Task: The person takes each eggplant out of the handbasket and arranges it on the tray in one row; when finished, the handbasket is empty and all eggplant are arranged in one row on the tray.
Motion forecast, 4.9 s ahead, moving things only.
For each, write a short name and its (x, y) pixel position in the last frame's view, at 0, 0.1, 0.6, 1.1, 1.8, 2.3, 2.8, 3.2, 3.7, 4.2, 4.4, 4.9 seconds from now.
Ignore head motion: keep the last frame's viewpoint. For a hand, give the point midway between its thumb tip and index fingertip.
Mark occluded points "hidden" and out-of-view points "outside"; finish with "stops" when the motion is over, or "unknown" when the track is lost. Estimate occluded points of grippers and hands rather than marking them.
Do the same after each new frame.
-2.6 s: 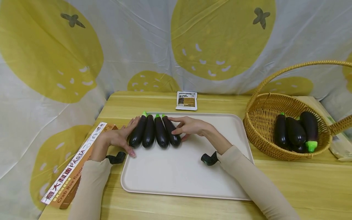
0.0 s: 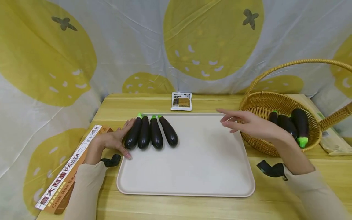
dark purple eggplant: (287, 125) (287, 125) (287, 125) (288, 128) (283, 125) (284, 122) (279, 121) (278, 129) (230, 129) (184, 125) (179, 128) (176, 132)
right hand: (217, 117) (232, 115) (283, 113) (285, 120) (280, 124) (284, 122) (282, 121) (282, 128) (232, 128) (182, 124) (176, 127) (174, 131)

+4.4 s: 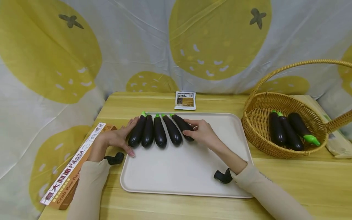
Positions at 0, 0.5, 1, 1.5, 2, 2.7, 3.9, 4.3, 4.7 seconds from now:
dark purple eggplant with large green stem: (299, 126) (299, 126) (299, 126) (299, 126) (299, 126) (299, 126) (299, 126) (307, 122) (305, 122)
right hand: (180, 126) (178, 130) (176, 130) (176, 130) (177, 130) (183, 127) (297, 115) (296, 118) (296, 118)

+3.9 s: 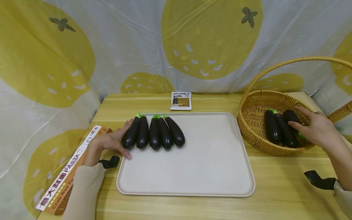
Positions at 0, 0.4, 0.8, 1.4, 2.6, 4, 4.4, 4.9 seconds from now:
dark purple eggplant with large green stem: (293, 121) (293, 121) (293, 121) (291, 121) (279, 119) (193, 121) (185, 123) (183, 125)
right hand: (291, 112) (291, 115) (291, 115) (290, 118) (279, 116) (190, 118) (181, 120) (180, 121)

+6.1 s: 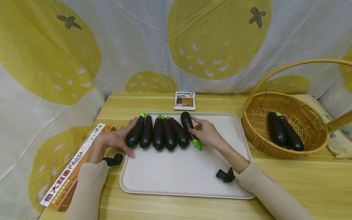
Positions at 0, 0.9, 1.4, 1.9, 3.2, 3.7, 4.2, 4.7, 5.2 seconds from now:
right hand: (186, 123) (187, 123) (188, 123) (187, 125) (195, 122) (243, 114) (283, 112) (286, 120) (286, 124)

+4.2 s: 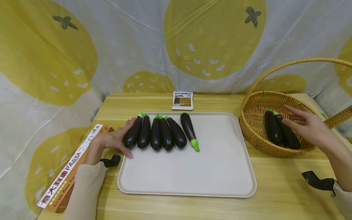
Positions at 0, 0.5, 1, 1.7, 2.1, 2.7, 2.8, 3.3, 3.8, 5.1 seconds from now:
dark purple eggplant: (288, 133) (287, 132) (287, 132) (287, 130) (291, 119) (283, 130) (280, 131) (235, 129) (206, 128) (198, 129)
right hand: (280, 111) (283, 119) (282, 123) (283, 121) (289, 109) (277, 120) (273, 121) (226, 121) (199, 121) (193, 123)

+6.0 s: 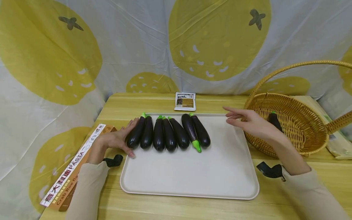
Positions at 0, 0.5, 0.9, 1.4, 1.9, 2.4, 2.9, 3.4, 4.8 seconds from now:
dark purple eggplant: (274, 121) (274, 121) (278, 130) (277, 130) (277, 129) (279, 123) (268, 131) (225, 128) (213, 133)
right hand: (222, 114) (269, 114) (275, 121) (273, 124) (273, 123) (278, 117) (268, 123) (220, 124) (207, 129)

